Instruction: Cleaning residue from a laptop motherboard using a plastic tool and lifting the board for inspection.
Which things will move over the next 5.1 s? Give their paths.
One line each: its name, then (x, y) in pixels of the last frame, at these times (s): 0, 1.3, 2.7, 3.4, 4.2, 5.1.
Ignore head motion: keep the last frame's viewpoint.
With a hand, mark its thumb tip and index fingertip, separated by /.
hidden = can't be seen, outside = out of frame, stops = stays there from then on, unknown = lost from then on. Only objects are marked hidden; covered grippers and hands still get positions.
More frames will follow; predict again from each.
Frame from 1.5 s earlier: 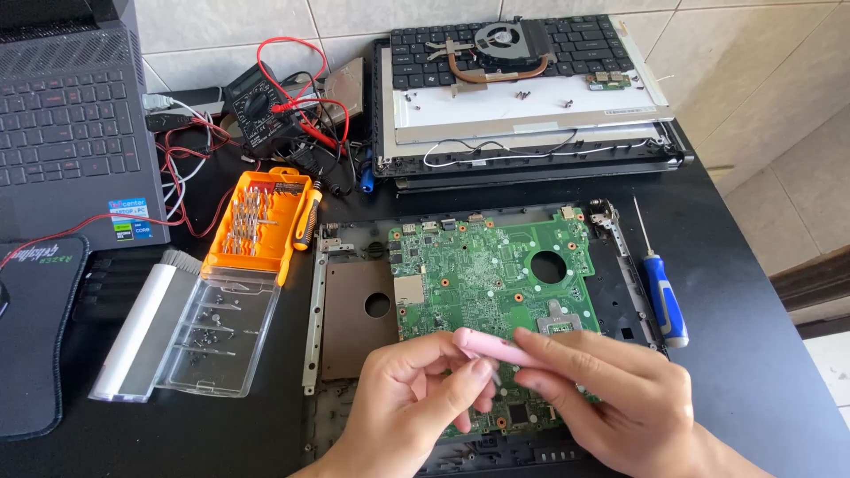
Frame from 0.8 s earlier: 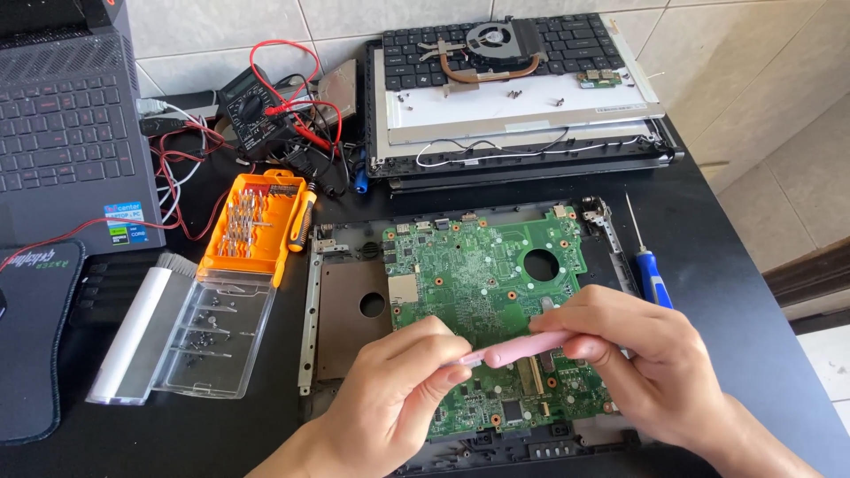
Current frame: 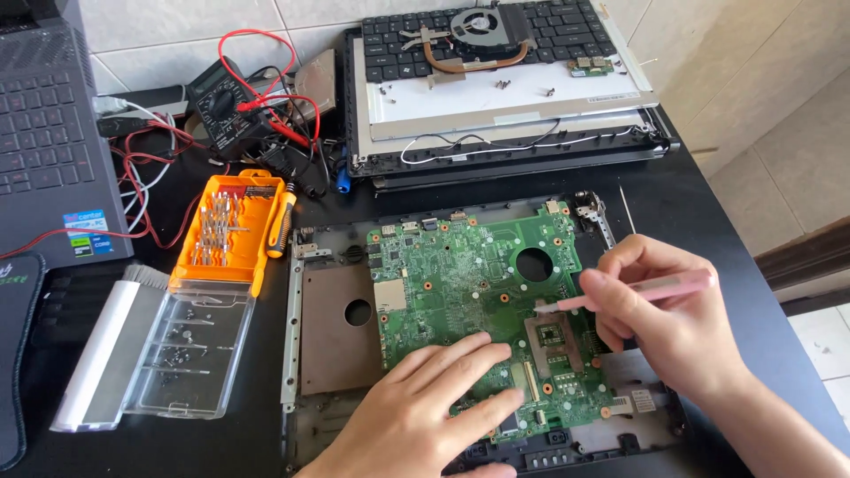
pink pen-shaped plastic tool: (637, 291) (599, 294) (599, 288) (600, 306) stops
left hand: (518, 467)/(516, 399) (549, 447)/(545, 379) (534, 432)/(542, 382) (541, 434)/(544, 377) stops
right hand: (586, 276)/(607, 298) (548, 269)/(542, 303) (539, 273)/(546, 306) (541, 305)/(550, 339) (540, 302)/(543, 325) (544, 299)/(550, 326)

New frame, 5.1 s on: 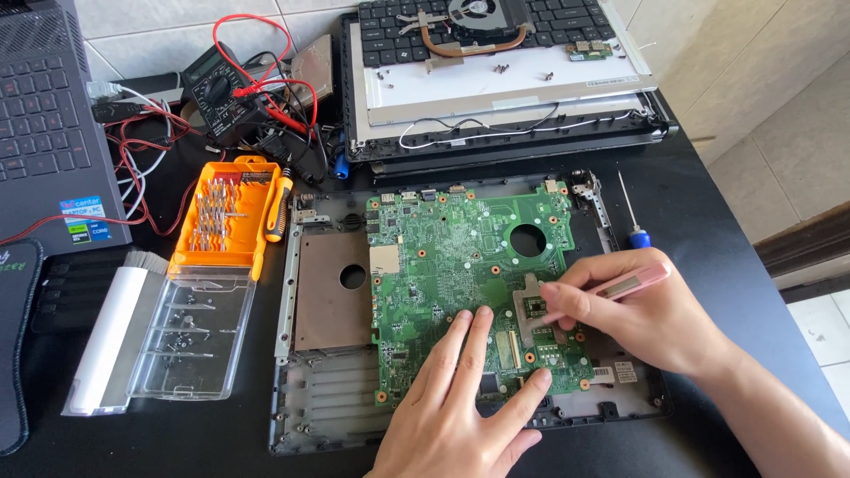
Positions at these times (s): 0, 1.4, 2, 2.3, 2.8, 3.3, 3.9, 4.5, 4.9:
pink pen-shaped plastic tool: (606, 293) (607, 287) (601, 292) (601, 293) (614, 283) stops
right hand: (544, 291)/(550, 319) (550, 264)/(546, 292) (545, 268)/(537, 291) (542, 271)/(535, 284) (557, 254)/(552, 292) (565, 246)/(554, 284) (560, 249)/(551, 283) (563, 249)/(561, 294) (561, 251)/(553, 294)

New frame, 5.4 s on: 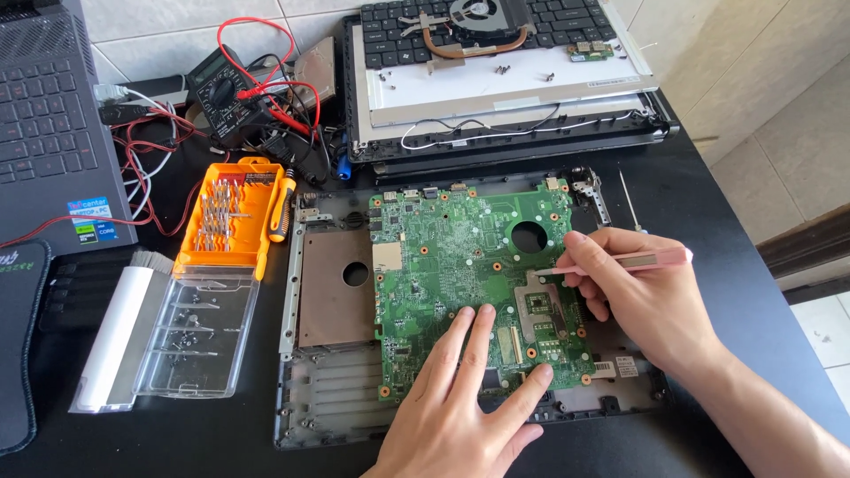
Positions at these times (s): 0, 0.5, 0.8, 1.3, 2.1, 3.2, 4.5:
right hand: (569, 235)/(558, 276) (568, 236)/(558, 278) (572, 234)/(566, 289) (575, 231)/(568, 281) (583, 228)/(574, 281) (573, 253)/(578, 301) (578, 246)/(575, 286)

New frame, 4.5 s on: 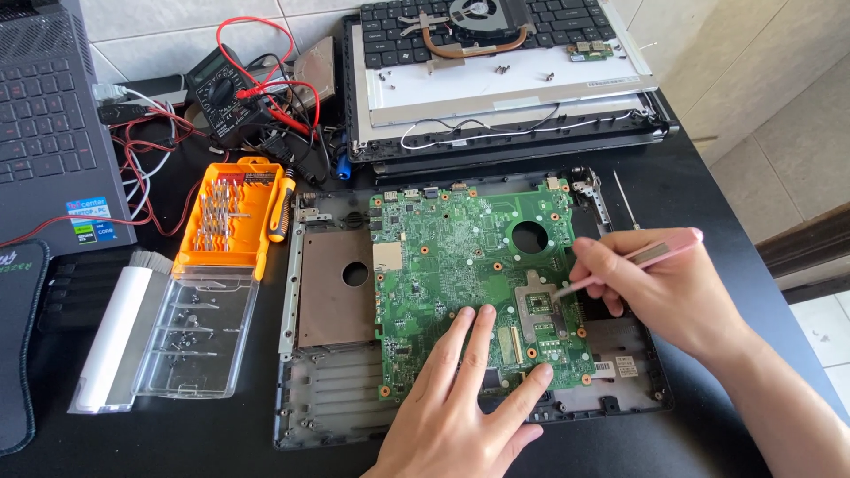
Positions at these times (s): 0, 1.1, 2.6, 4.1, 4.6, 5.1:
pink pen-shaped plastic tool: (634, 262) (622, 277) (615, 284) (608, 301) (607, 304) (604, 293)
right hand: (579, 245)/(576, 286) (567, 260)/(566, 309) (556, 271)/(559, 313) (546, 299)/(553, 331) (544, 305)/(551, 336) (540, 287)/(546, 316)

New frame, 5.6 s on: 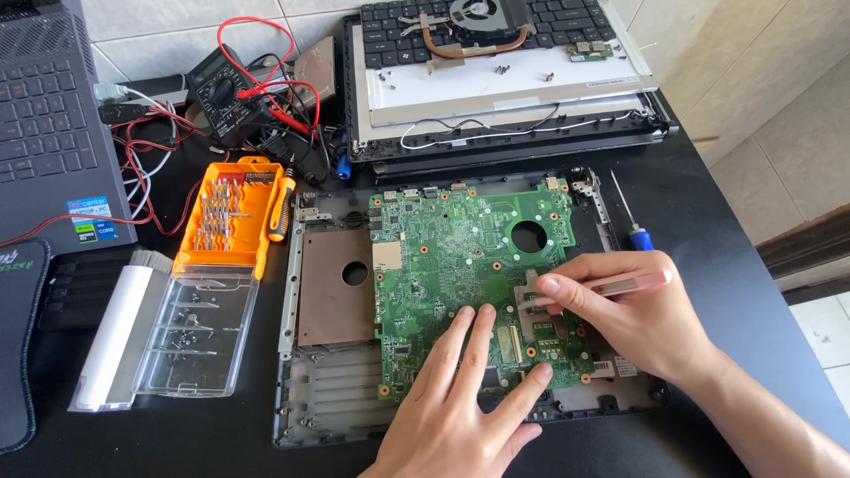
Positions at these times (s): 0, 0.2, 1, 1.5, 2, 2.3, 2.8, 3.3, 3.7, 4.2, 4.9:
pink pen-shaped plastic tool: (603, 288) (603, 284) (603, 286) (610, 282) (609, 280) (610, 282) (611, 276) (612, 274) (612, 271) (621, 262) (622, 267)
right hand: (540, 284)/(541, 301) (543, 280)/(537, 284) (545, 277)/(539, 296) (551, 267)/(546, 298) (553, 262)/(541, 282) (556, 258)/(546, 286) (557, 252)/(545, 281) (557, 248)/(547, 282) (562, 241)/(549, 277) (574, 229)/(557, 265) (573, 233)/(561, 278)

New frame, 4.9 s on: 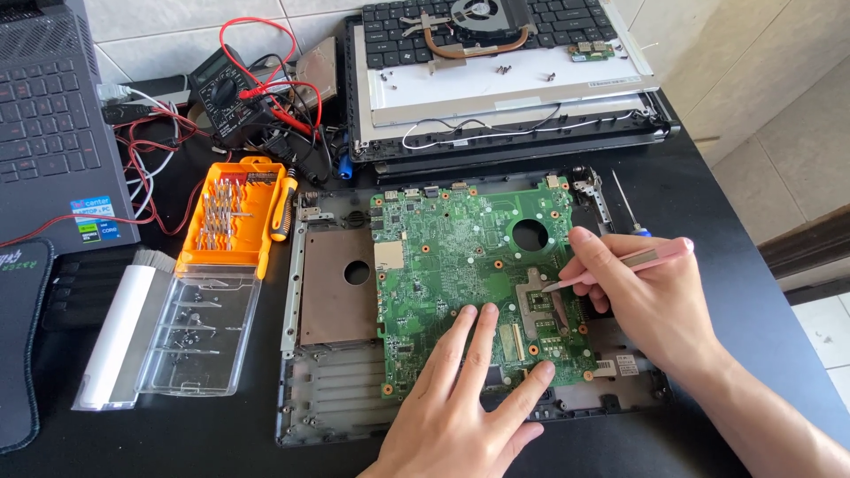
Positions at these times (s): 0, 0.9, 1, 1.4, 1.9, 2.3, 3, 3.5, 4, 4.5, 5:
pink pen-shaped plastic tool: (623, 266) (631, 255) (632, 258) (629, 261) (629, 257) (632, 257) (624, 275) (620, 282) (618, 278) (618, 274) (612, 283)
right hand: (574, 232)/(562, 277) (585, 221)/(572, 270) (584, 222)/(575, 277) (577, 228)/(567, 281) (579, 230)/(570, 278) (583, 225)/(576, 280) (570, 259)/(575, 311) (561, 270)/(570, 319) (563, 260)/(568, 312) (563, 251)/(565, 305) (558, 264)/(561, 312)

